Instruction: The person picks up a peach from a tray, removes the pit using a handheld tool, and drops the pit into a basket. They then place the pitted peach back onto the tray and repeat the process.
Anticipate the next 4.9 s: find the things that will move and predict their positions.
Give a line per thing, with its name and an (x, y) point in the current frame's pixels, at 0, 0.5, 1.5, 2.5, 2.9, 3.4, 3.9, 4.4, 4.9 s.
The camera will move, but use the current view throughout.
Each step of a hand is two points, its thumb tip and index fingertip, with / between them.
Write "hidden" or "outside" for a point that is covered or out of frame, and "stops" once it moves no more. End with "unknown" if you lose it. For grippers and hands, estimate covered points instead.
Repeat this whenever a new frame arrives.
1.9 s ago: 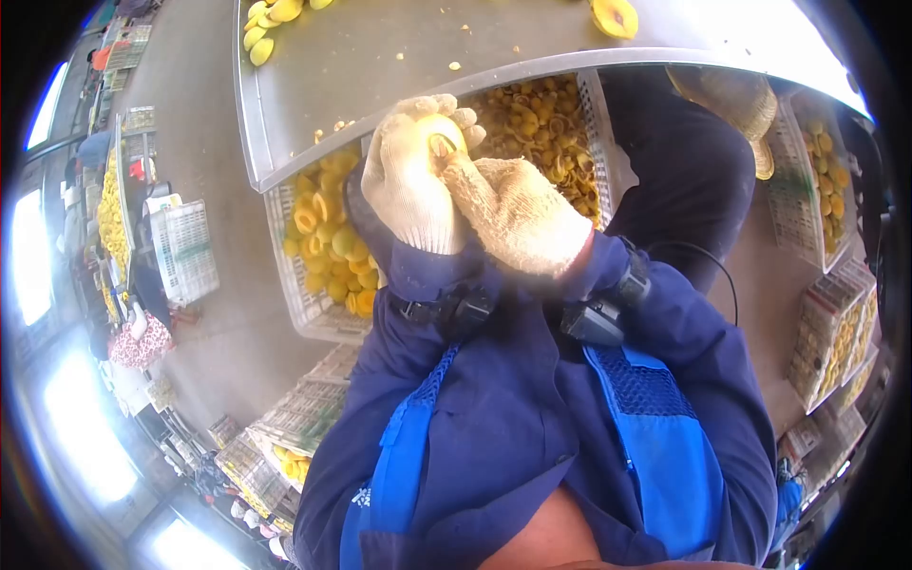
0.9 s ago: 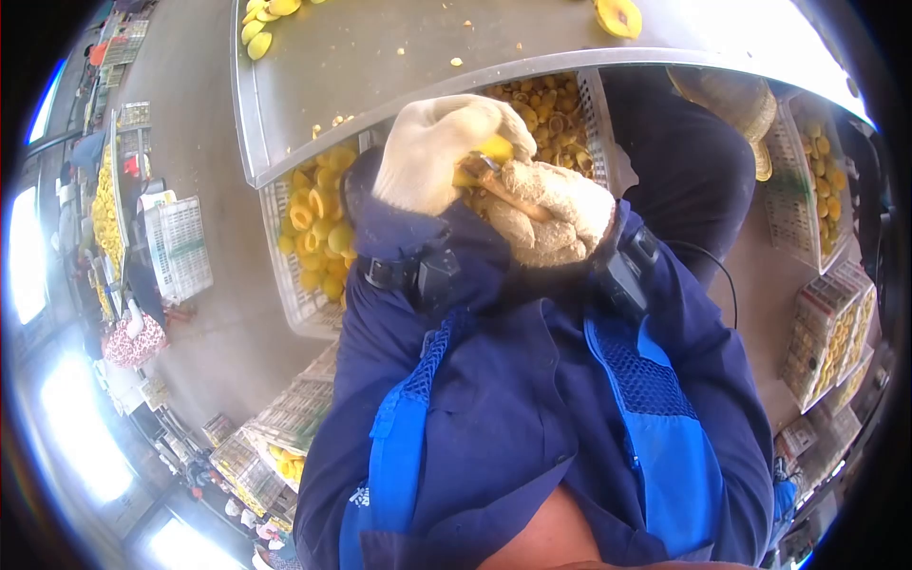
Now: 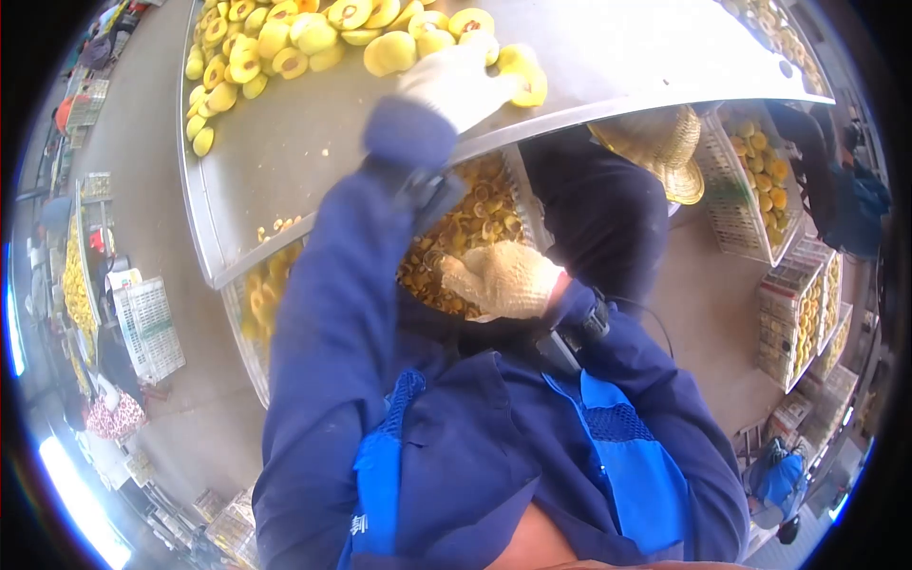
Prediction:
wooden-handled loop pitting tool: (450, 266) (469, 176) (327, 337) (362, 327) (374, 323) (381, 331) (363, 335) (454, 239) (548, 138)
yellow peach half: (523, 81) (394, 185) (307, 343) (352, 312) (373, 297) (363, 314) (350, 294) (274, 324) hidden
left hand: (511, 81)/(486, 62) (398, 186)/(387, 151) (276, 338)/(294, 294) (315, 274)/(362, 282) (359, 258)/(382, 274) (332, 291)/(371, 285) (305, 265)/(339, 264) (273, 317)/(275, 306) outside
right hand: (448, 279)/(468, 284) (471, 191)/(465, 240) (336, 368)/(332, 351) (366, 320)/(408, 368) (371, 316)/(404, 366) (386, 311)/(397, 353) (365, 341)/(395, 378) (453, 256)/(461, 244) (542, 170)/(555, 137)

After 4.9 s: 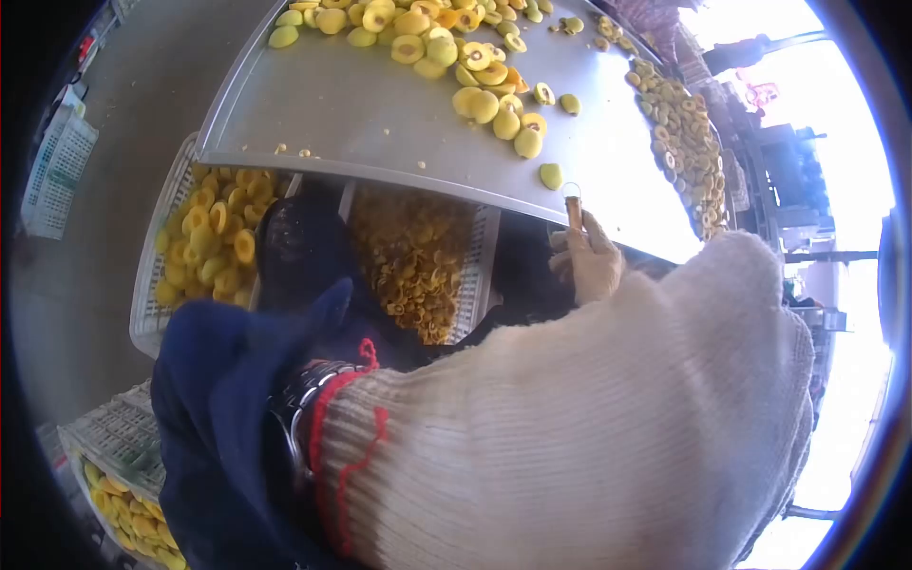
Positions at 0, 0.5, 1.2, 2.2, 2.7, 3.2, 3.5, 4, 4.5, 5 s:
wooden-handled loop pitting tool: (574, 211) (622, 160) (580, 59) hidden hidden (417, 14) outside outside outside outside
pile of peach halves: (420, 28) (420, 28) (420, 28) (403, 34) (390, 65) (358, 74) (386, 13) (374, 47) (368, 37) (378, 55)
left hand: (619, 418)/(660, 419) (244, 103)/(226, 81) outside outside outside stops
right hand: (567, 224)/(572, 214) (621, 168)/(619, 177) (583, 65)/(586, 65) outside outside (432, 20)/(425, 9) outside outside outside outside

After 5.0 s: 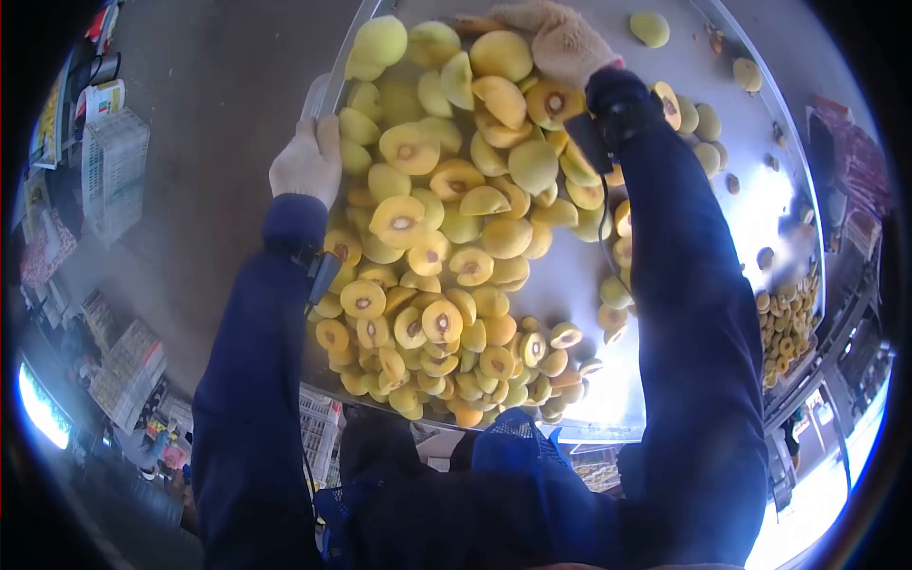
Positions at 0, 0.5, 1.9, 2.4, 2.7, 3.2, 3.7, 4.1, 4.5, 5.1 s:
wooden-handled loop pitting tool: (479, 24) (707, 106) hidden (604, 255) (560, 300) (523, 418) (483, 510) (460, 504) (459, 499) (478, 485)
pile of peach halves: (456, 242) (504, 292) (475, 312) (457, 297) (462, 317) (476, 384) stops
yellow-green peach half: hidden hidden hidden hidden (549, 277) (545, 416) (462, 505) (436, 505) (435, 497) (436, 478)
yellow-green peach half: hidden hidden hidden hidden hidden hidden hidden (443, 505) (443, 497) (454, 480)
left hand: (330, 119)/(314, 125) (327, 120)/(315, 128) (325, 108)/(302, 109) (330, 97)/(300, 89) (539, 295)/(571, 251) (544, 438)/(566, 414) (453, 493)/(466, 516) (433, 500)/(441, 519) (432, 490)/(441, 505) (428, 487)/(442, 472)
right hand: (525, 26)/(496, 11) (718, 142)/(722, 114) (724, 168)/(721, 162) (608, 280)/(615, 257) (566, 323)/(565, 301) (580, 424)/(575, 407) (475, 510)/(465, 494) (439, 507)/(452, 495) (439, 501)/(453, 493) (463, 488)/(463, 474)

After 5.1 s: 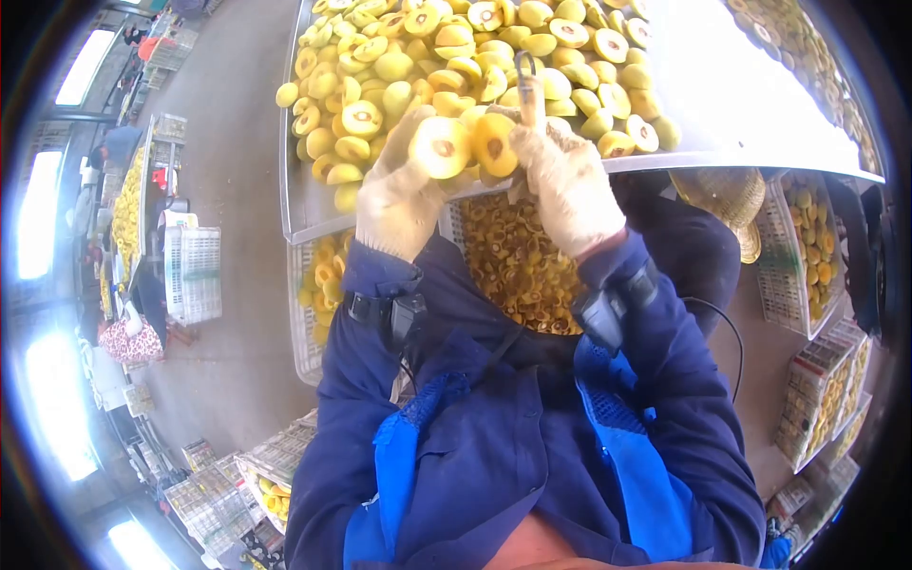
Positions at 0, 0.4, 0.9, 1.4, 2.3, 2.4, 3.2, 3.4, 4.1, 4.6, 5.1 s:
wooden-handled loop pitting tool: (530, 97) (489, 28) (767, 225) (463, 285) (472, 246) (471, 247) (469, 243) (468, 241) (481, 255) (484, 256) (481, 273)
yellow-green peach half: (440, 147) (410, 127) (348, 238) (431, 272) (458, 241) (458, 242) (459, 239) (459, 238) (472, 239) hidden hidden
yellow-green peach half: (494, 145) (462, 63) hidden hidden hidden hidden hidden hidden hidden hidden hidden
left hand: (422, 160)/(429, 110) (405, 141)/(396, 93) (302, 224)/(338, 198) (391, 279)/(425, 227) (433, 239)/(445, 200) (432, 231)/(452, 198) (410, 220)/(446, 199) (412, 220)/(447, 197) (453, 195)/(492, 222) (491, 215)/(501, 229) (501, 238)/(506, 247)
right hand: (514, 130)/(502, 127) (473, 64)/(475, 68) (752, 179)/(710, 181) (471, 308)/(474, 282) (482, 284)/(462, 246) (483, 285)/(463, 244) (476, 283)/(459, 241) (476, 286)/(461, 245) (495, 260)/(489, 317) (497, 256)/(493, 305) (497, 268)/(499, 319)

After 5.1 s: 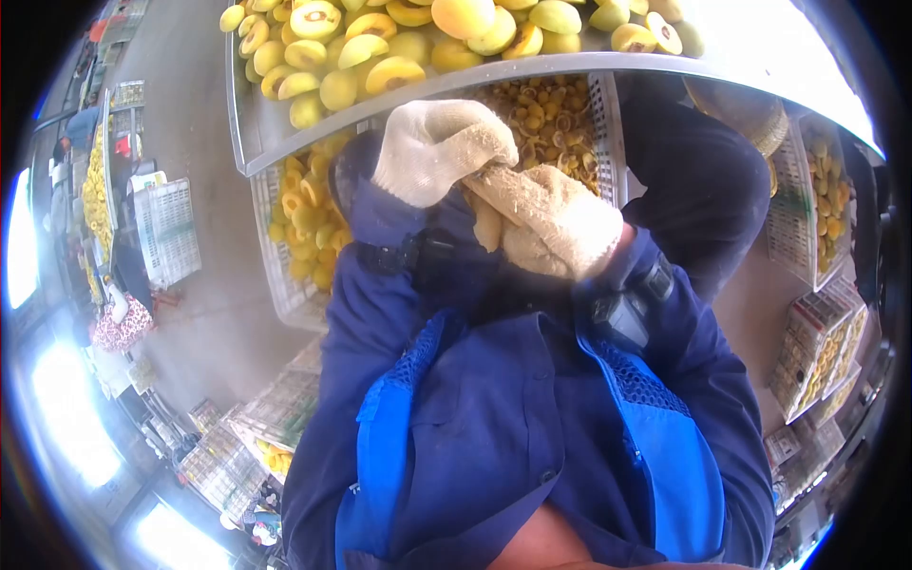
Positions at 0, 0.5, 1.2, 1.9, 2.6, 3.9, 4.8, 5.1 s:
wooden-handled loop pitting tool: (473, 182) (473, 206) (526, 168) (456, 105) (429, 119) (431, 126) (467, 167) (467, 194)
orange-yellow peach half: (463, 14) (463, 14) (463, 14) (409, 78) (408, 111) (418, 100) (452, 124) (428, 116)
peach pit: hidden hidden hidden (418, 76) (418, 111) (422, 113) (450, 161) (459, 177)
left hand: (499, 135)/(505, 148) (507, 168)/(507, 172) (285, 138)/(266, 127) (344, 86)/(414, 22) (380, 102)/(427, 60) (389, 46)/(432, 69) (422, 82)/(478, 121) (374, 80)/(424, 73)
right hand: (495, 175)/(499, 243) (483, 207)/(491, 262) (538, 157)/(527, 210) (471, 146)/(461, 138) (453, 173)/(425, 134) (440, 122)/(461, 192) (475, 148)/(476, 219) (462, 213)/(467, 207)

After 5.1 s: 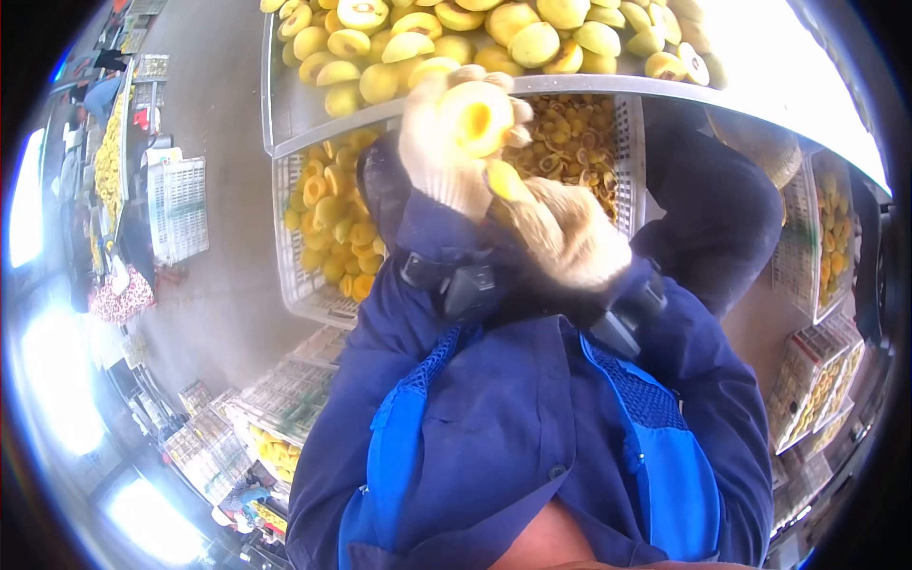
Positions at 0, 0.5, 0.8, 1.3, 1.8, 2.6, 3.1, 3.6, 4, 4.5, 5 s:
wooden-handled loop pitting tool: (509, 197) (548, 155) (509, 123) (470, 106) (467, 118) (498, 99) (491, 137) (510, 166) (544, 149) (563, 183) (528, 160)
yellow peach half: (408, 46) (414, 31) (386, 51) (454, 93) (460, 115) (483, 86) (491, 119) (509, 125) (455, 101) (388, 150) hidden
peach pit: hidden hidden (388, 52) (456, 93) (458, 111) (492, 92) (484, 126) (519, 125) (542, 124) hidden hidden
left hand: (430, 77)/(476, 76) (431, 36)/(402, 30) (335, 49)/(374, 16) (409, 73)/(450, 46) (419, 86)/(462, 69) (447, 65)/(489, 45) (498, 93)/(510, 113) (491, 67)/(526, 112) (433, 71)/(468, 58) (395, 125)/(411, 120) (343, 95)/(321, 89)
right hand: (505, 213)/(505, 210) (545, 168)/(562, 182) (516, 144)/(515, 177) (481, 143)/(469, 120) (487, 146)/(502, 139) (508, 135)/(517, 141) (509, 163)/(513, 198) (520, 164)/(521, 229) (546, 161)/(550, 209) (563, 186)/(575, 219) (528, 180)/(539, 190)

